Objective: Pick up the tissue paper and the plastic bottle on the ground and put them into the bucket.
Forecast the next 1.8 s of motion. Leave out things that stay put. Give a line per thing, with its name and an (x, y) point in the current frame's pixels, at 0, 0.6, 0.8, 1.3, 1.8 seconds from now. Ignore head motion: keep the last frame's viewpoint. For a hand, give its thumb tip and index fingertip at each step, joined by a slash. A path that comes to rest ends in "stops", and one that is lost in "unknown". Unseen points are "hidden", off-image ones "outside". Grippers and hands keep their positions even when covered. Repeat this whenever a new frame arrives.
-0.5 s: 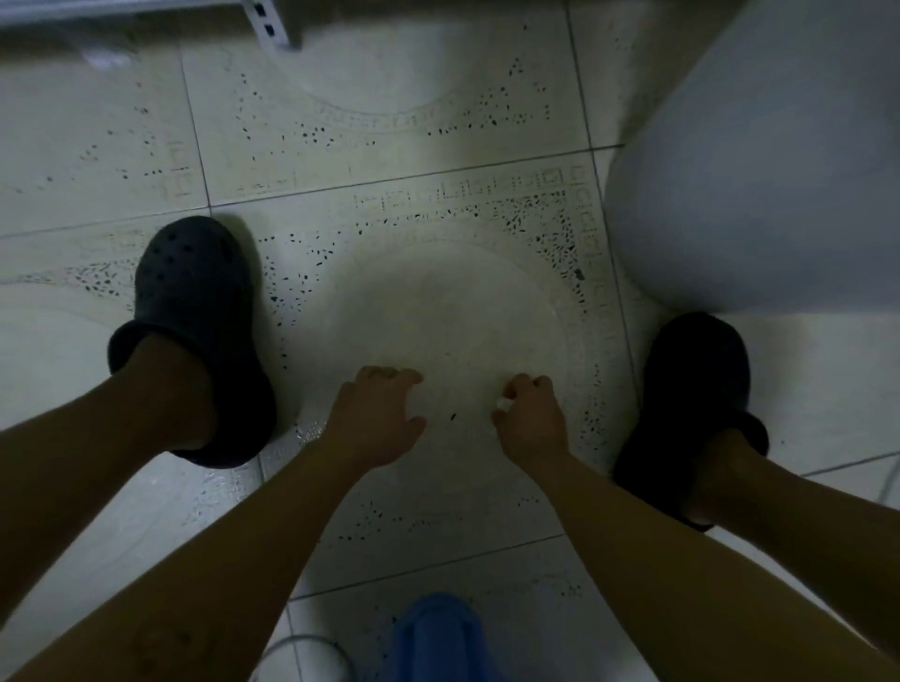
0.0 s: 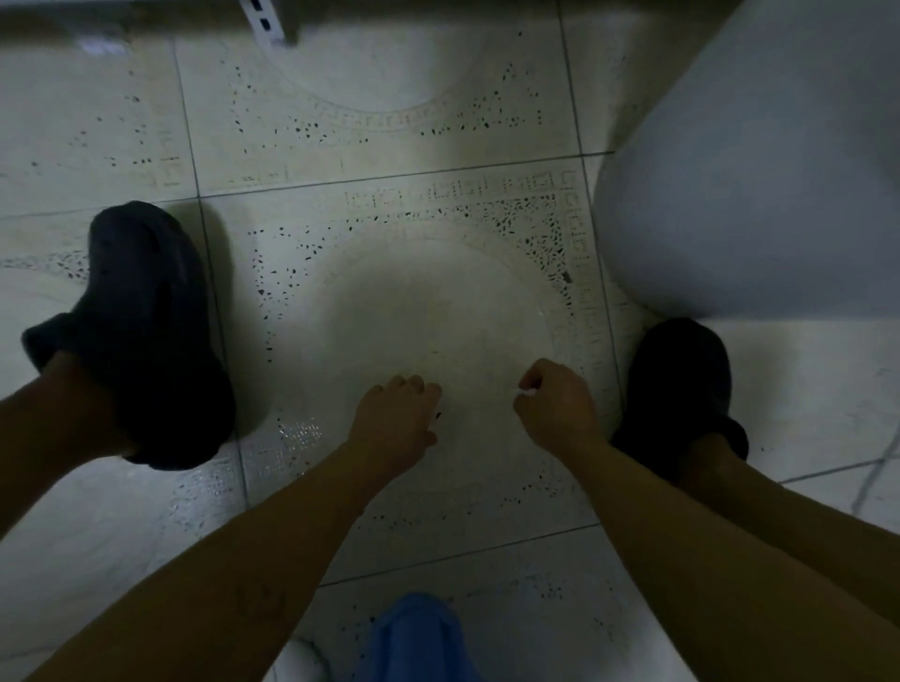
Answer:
small white tissue scrap: (527, 392) (535, 368) (522, 380) (500, 402) (481, 395)
left hand: (434, 432)/(433, 388) (426, 413)/(431, 414) (432, 400)/(437, 402) (428, 400)/(425, 377) (418, 396)/(417, 394)
right hand: (521, 394)/(524, 391) (525, 366)/(530, 366) (513, 378)/(520, 379) (491, 398)/(497, 402) (471, 393)/(479, 395)

